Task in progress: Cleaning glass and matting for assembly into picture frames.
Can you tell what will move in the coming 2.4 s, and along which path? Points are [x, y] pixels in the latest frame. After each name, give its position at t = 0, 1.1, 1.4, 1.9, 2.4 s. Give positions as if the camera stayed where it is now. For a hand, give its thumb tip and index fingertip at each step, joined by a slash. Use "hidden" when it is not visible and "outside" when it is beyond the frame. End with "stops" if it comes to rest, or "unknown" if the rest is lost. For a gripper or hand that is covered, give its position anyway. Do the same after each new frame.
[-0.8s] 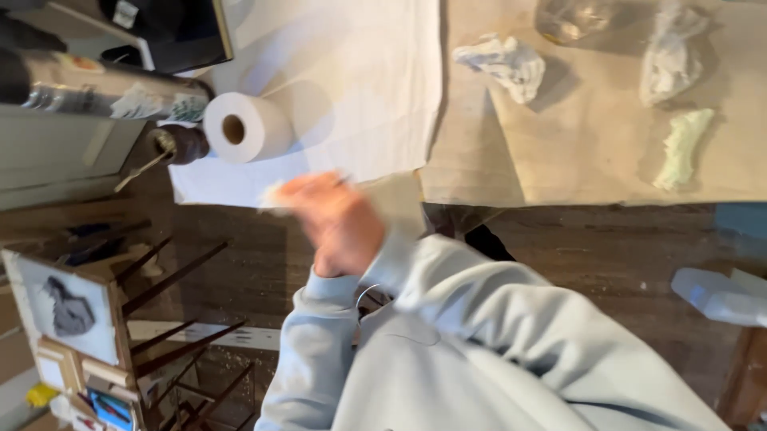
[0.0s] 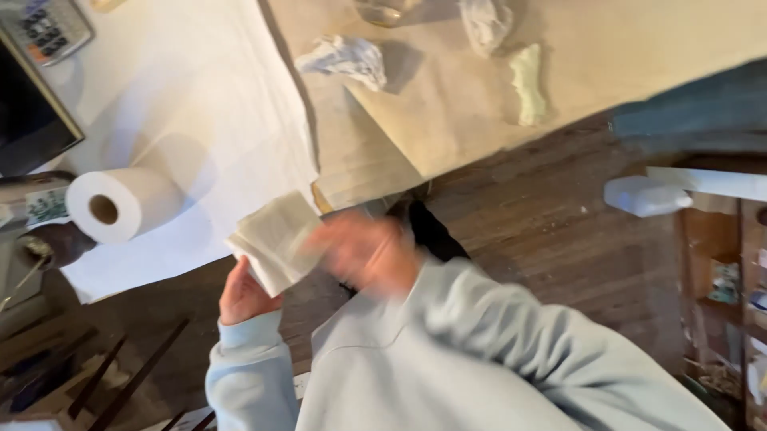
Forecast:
clear glass pane: [326, 221] [322, 235] [317, 244] [318, 239] [314, 251]
folded white toilet paper: [276, 241] [295, 258] [290, 265] [293, 261] [291, 273]
crumpled white paper wad: [485, 24] [378, 156] [343, 126] [289, 191] [246, 230]
left hand: [248, 272]/[258, 246] [258, 267]/[273, 251] [252, 273]/[269, 257] [255, 275]/[274, 255] [253, 288]/[270, 269]
right hand: [344, 260]/[331, 238] [403, 159]/[387, 128] [374, 133]/[355, 111] [324, 185]/[300, 161] [300, 227]/[267, 215]

